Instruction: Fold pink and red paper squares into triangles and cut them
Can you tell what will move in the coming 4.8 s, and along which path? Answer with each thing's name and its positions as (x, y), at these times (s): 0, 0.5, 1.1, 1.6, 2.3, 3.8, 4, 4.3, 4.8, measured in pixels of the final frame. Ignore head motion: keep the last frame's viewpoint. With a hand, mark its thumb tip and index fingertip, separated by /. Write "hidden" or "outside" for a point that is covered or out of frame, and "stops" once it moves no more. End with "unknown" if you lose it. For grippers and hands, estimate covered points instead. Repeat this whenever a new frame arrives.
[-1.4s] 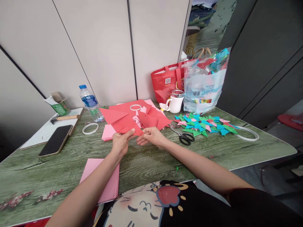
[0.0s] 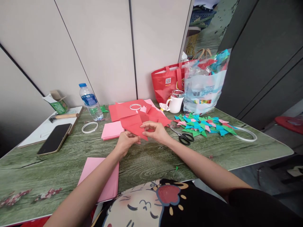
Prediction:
black-handled scissors: (183, 137) (183, 137) (183, 137) (183, 137) (183, 137) (183, 137) (183, 137) (180, 135) (188, 116)
creased red paper sheet: (135, 125) (134, 124) (145, 113) (140, 126) (148, 126) (148, 127) (148, 127) (150, 126) (144, 120)
left hand: (143, 138)/(141, 134) (138, 135)/(136, 131) (127, 126)/(123, 123) (130, 126)/(128, 122) (134, 130)/(132, 127) unknown
right hand: (143, 134)/(140, 128) (145, 135)/(141, 127) (158, 125)/(154, 117) (158, 127)/(153, 124) (156, 127)/(156, 116) (179, 122)/(175, 120) (184, 135)/(179, 131) (185, 139)/(180, 133) (190, 119)/(185, 113)

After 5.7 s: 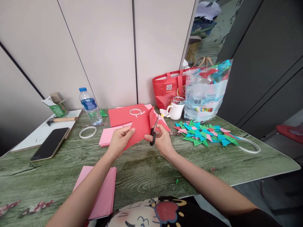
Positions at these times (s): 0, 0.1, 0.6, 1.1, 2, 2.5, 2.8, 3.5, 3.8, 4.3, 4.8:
black-handled scissors: (154, 132) (153, 133) (155, 133) (145, 146) stops
creased red paper sheet: (141, 127) (139, 126) (139, 127) (128, 119) (137, 122) stops
left hand: (137, 129)/(138, 133) (136, 130)/(138, 130) (138, 130)/(140, 131) (129, 123)/(130, 125) (136, 130)/(137, 132) stops
right hand: (146, 136)/(153, 128) (145, 138)/(152, 129) (146, 137)/(153, 129) (139, 154)/(138, 144) (141, 150)/(139, 143) (141, 151)/(139, 145) (141, 151)/(138, 145) (141, 152)/(139, 147) stops

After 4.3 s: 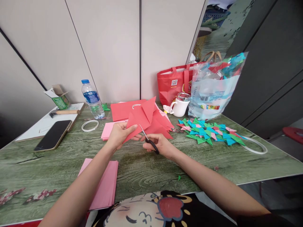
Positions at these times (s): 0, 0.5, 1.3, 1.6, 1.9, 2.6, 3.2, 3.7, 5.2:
creased red paper sheet: (141, 118) (141, 118) (143, 122) (143, 122) (143, 122) (143, 125) (143, 125) (143, 125) (143, 129)
left hand: (139, 126)/(139, 127) (140, 126)/(140, 128) (142, 128)/(143, 131) (142, 128)/(143, 131) (142, 128)/(143, 131) (139, 124)/(137, 129) (138, 125)/(137, 128) (138, 125)/(137, 128) (140, 128)/(138, 133)

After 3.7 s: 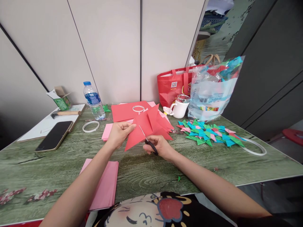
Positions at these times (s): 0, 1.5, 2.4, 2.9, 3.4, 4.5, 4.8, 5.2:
creased red paper sheet: (143, 125) (143, 130) (143, 128) (142, 129) (143, 131) stops
left hand: (139, 126)/(137, 129) (141, 129)/(138, 134) (136, 124)/(131, 133) (136, 126)/(132, 134) stops
right hand: (143, 149)/(143, 145) (143, 149)/(144, 146) (143, 149)/(149, 139) (145, 149)/(143, 138) (144, 155)/(141, 142) (142, 154)/(143, 145) (142, 154)/(142, 145) (142, 157)/(142, 146)

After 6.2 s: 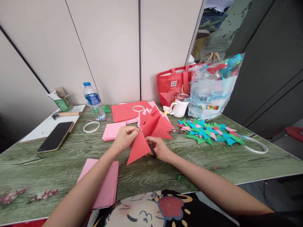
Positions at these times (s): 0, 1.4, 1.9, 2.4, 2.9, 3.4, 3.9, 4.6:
black-handled scissors: (150, 146) (155, 133) (155, 134) (155, 135) (160, 131) (160, 130) (157, 132) (160, 131)
creased red paper sheet: (144, 133) (138, 139) (138, 139) (137, 138) (148, 128) (140, 138) (136, 151) (143, 143)
red paper triangle: hidden (123, 132) (129, 151) stops
left hand: (137, 132)/(134, 139) (126, 122)/(125, 125) (133, 133)/(136, 128) (133, 134)/(138, 134) (134, 132)/(143, 125) (135, 127)/(135, 116) (144, 143)/(144, 132) (146, 135)/(144, 128)
right hand: (143, 157)/(142, 147) (148, 134)/(150, 131) (148, 134)/(150, 131) (147, 135)/(149, 131) (154, 128)/(153, 126) (151, 131)/(154, 127) (149, 134)/(152, 129) (151, 133)/(154, 127)

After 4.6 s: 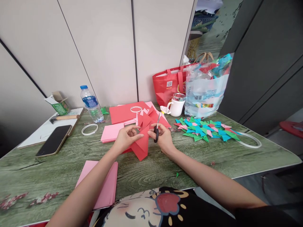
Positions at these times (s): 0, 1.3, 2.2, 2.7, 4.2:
black-handled scissors: (157, 131) (156, 131) (154, 132) (148, 139) (148, 141)
creased red paper sheet: (141, 143) (145, 135) (138, 122) stops
left hand: (144, 135)/(142, 129) (146, 140)/(146, 142) (136, 125)/(140, 134) stops
right hand: (149, 133)/(152, 127) (148, 134)/(151, 124) (146, 135)/(148, 129) (142, 145)/(142, 140) (143, 146)/(142, 143)

